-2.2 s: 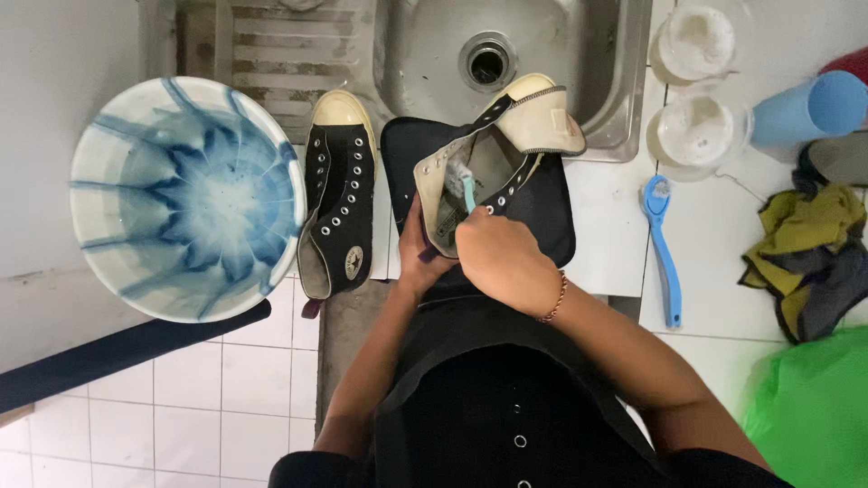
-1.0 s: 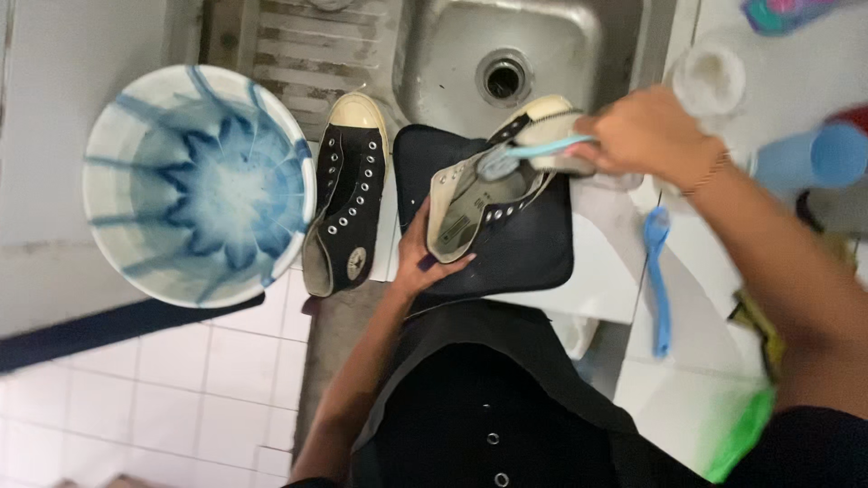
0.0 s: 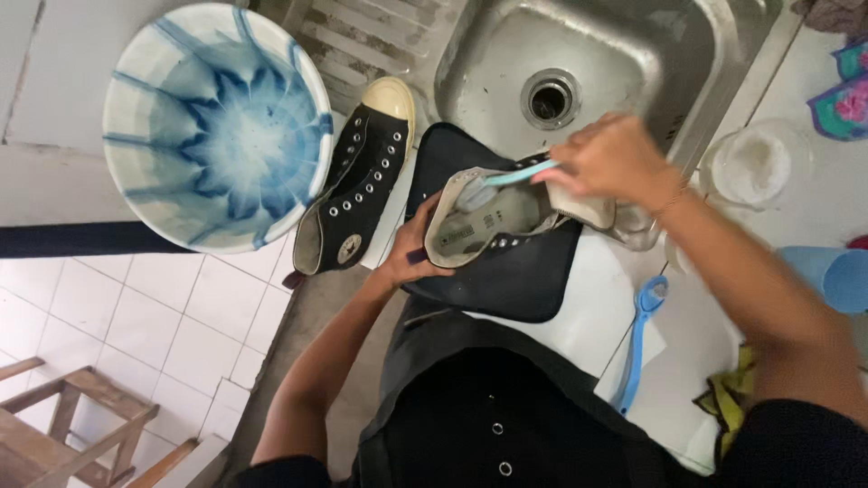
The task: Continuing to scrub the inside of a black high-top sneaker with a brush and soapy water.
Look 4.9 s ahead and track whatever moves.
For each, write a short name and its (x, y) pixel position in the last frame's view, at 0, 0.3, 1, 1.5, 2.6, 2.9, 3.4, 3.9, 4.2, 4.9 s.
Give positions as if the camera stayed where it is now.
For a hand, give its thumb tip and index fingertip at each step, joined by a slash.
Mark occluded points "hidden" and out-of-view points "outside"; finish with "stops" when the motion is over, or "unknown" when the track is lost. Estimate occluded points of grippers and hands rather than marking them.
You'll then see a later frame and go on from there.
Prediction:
black high-top sneaker with tongue pulled out: (509, 217) (507, 208) (515, 212) (509, 204) (507, 205) (503, 211) (518, 217) (528, 234) (527, 228) (519, 235)
light teal scrub brush: (513, 178) (528, 163) (496, 178) (472, 184) (531, 130) (613, 181) (764, 243) (753, 305) (725, 268) (509, 201)
left hand: (452, 276)/(441, 206) (450, 276)/(444, 199) (445, 171)/(486, 162) (434, 155)/(483, 153) (442, 153)/(438, 158) (456, 181)/(452, 199) (476, 192)/(480, 201) (562, 166)/(531, 164) (551, 107)/(558, 125) (487, 131)/(505, 124)
right hand: (530, 190)/(560, 176) (550, 169)/(584, 149) (510, 187)/(558, 161) (491, 182)/(536, 160) (544, 136)/(594, 119) (621, 237)/(617, 225) (713, 297)/(710, 250) (730, 348)/(721, 333) (717, 321)/(714, 303) (510, 216)/(503, 216)

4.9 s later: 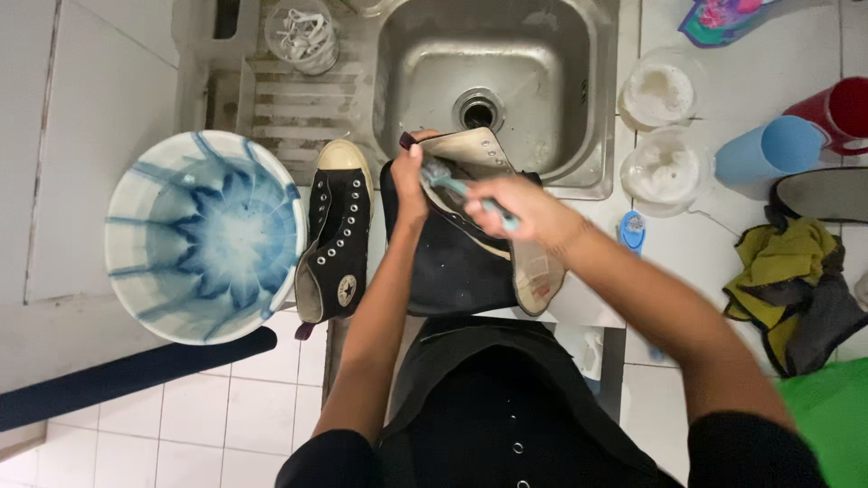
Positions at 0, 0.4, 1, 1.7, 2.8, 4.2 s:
black high-top sneaker with tongue pulled out: (486, 217) (496, 221) (496, 219) (503, 219) (491, 200) (489, 208)
light teal scrub brush: (464, 191) (472, 188) (470, 183) (467, 166) (506, 178) (491, 184)
left hand: (420, 141)/(435, 134) (433, 150)/(448, 147) (430, 145)/(448, 143) (433, 141)/(443, 133) (471, 202)/(395, 160) (457, 223)/(420, 186)
right hand: (471, 203)/(465, 206) (451, 187)/(457, 188) (449, 181)/(451, 185) (448, 166)/(449, 167) (546, 227)/(527, 190) (506, 194)/(511, 204)

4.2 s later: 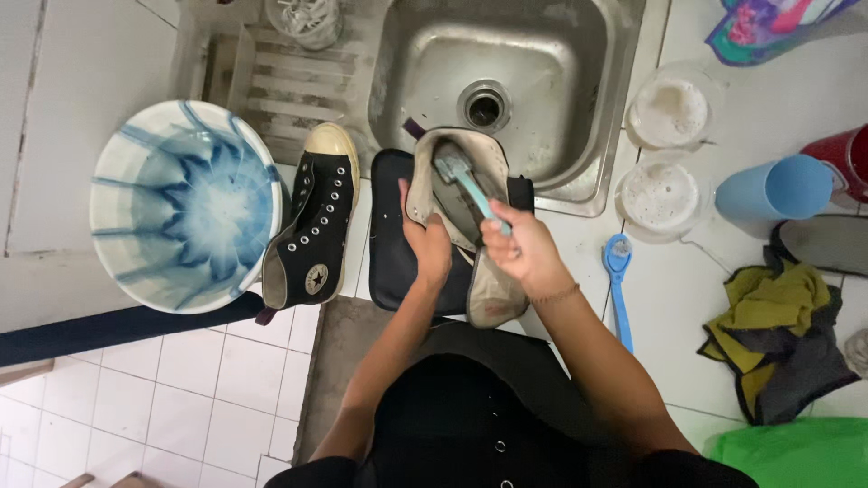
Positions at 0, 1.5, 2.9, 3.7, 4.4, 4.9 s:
black high-top sneaker with tongue pulled out: (471, 214) (474, 210) (486, 209) (486, 207) (481, 213) (459, 177)
light teal scrub brush: (475, 191) (511, 204) (537, 213) (547, 242) (671, 227) (696, 226)
left hand: (436, 226)/(403, 183) (461, 232)/(415, 175) (467, 232)/(427, 176) (467, 228)/(429, 179) (473, 126)/(467, 131) (350, 175)/(360, 189)
right hand: (488, 203)/(493, 214) (554, 254)/(523, 215) (564, 251)/(549, 221) (582, 285)/(572, 263) (674, 261)/(687, 237) (692, 279)/(710, 243)

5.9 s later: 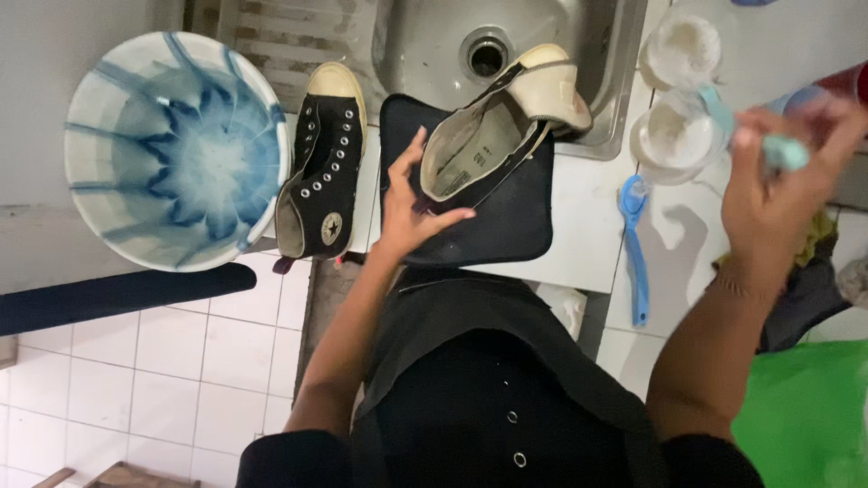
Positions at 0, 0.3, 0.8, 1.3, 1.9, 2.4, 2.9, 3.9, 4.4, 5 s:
black high-top sneaker with tongue pulled out: (495, 133) (483, 139) (499, 120) (502, 127) (504, 128) (505, 125) (510, 116) (517, 118) (512, 127) (509, 122)
light teal scrub brush: (739, 129) (545, 123) (463, 152) (476, 179) (481, 195) (448, 216) (463, 172) (477, 169) (482, 152) (438, 175)
left hand: (472, 222)/(423, 164) (481, 206)/(416, 152) (474, 202)/(423, 157) (469, 203)/(423, 160) (471, 210)/(426, 155) (457, 199)/(425, 160) (448, 192)/(422, 158) (455, 200)/(414, 155) (455, 189)/(414, 152) (456, 189)/(421, 154)
right hand: (751, 131)/(739, 124) (552, 131)/(531, 130) (429, 125)/(439, 164) (437, 141)/(441, 198) (441, 155)/(446, 216) (404, 196)/(416, 245) (429, 152)/(435, 197) (435, 148)/(450, 200) (450, 135)/(464, 183) (403, 149)/(400, 176)

